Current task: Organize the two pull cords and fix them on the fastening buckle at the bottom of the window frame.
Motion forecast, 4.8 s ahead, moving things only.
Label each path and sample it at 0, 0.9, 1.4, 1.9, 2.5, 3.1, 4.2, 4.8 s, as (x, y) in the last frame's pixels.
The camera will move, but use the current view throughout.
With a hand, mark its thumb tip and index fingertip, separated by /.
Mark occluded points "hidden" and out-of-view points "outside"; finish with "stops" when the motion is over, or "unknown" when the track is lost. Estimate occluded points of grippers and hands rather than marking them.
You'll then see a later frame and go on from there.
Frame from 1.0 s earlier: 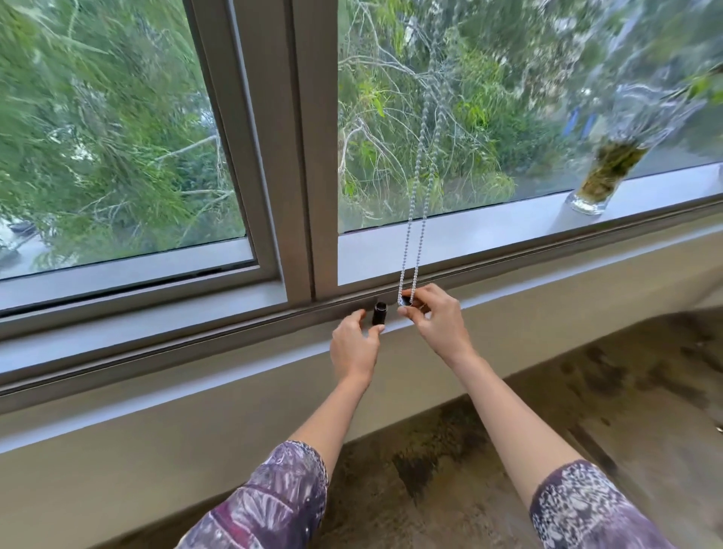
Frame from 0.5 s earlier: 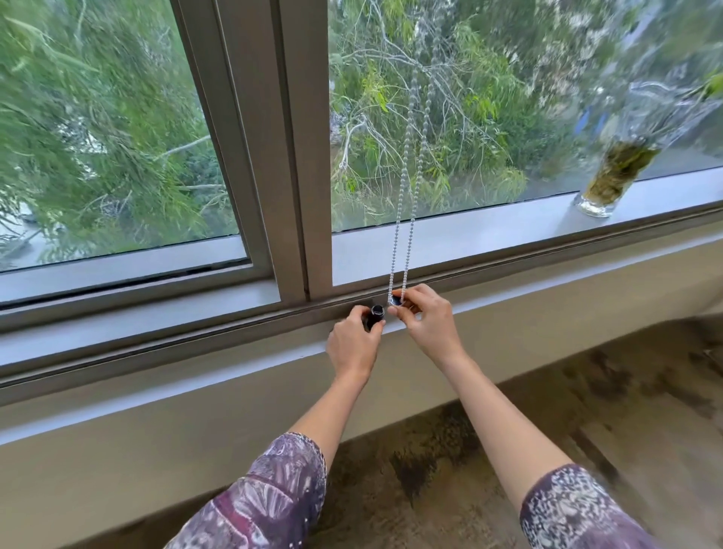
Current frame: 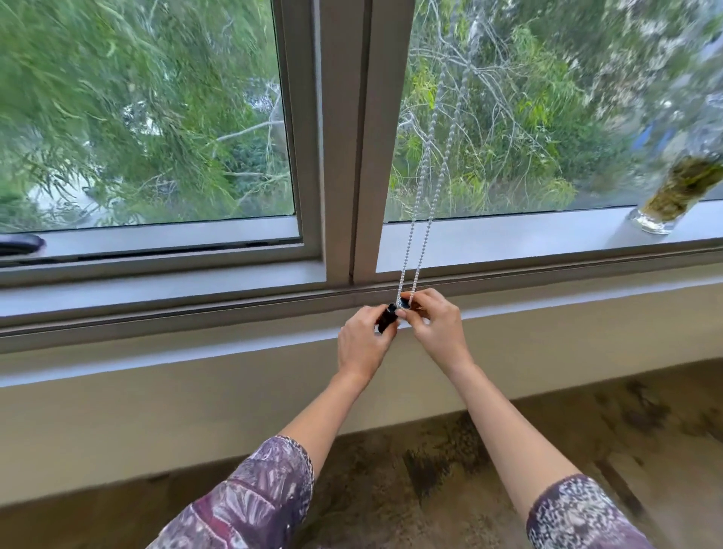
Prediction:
white beaded pull cord loop: (429, 181) (410, 190) (410, 193) (409, 187) (401, 189) (390, 189) (381, 166) (378, 167)
small black cord buckle: (387, 316) (358, 336) (354, 339) (352, 338) (346, 340) (342, 332) stops
left hand: (397, 322)/(392, 310) (365, 336)/(361, 334) (361, 340)/(354, 339) (360, 338)/(354, 334) (355, 342)/(351, 335) (350, 328)/(347, 325) (347, 325)/(351, 324) (348, 328)/(349, 335)
right hand: (400, 311)/(402, 304) (367, 328)/(369, 319) (362, 324)/(374, 329) (369, 330)/(367, 318) (358, 335)/(356, 324) (345, 320)/(360, 321) (347, 315)/(349, 309) (348, 323)/(349, 315)

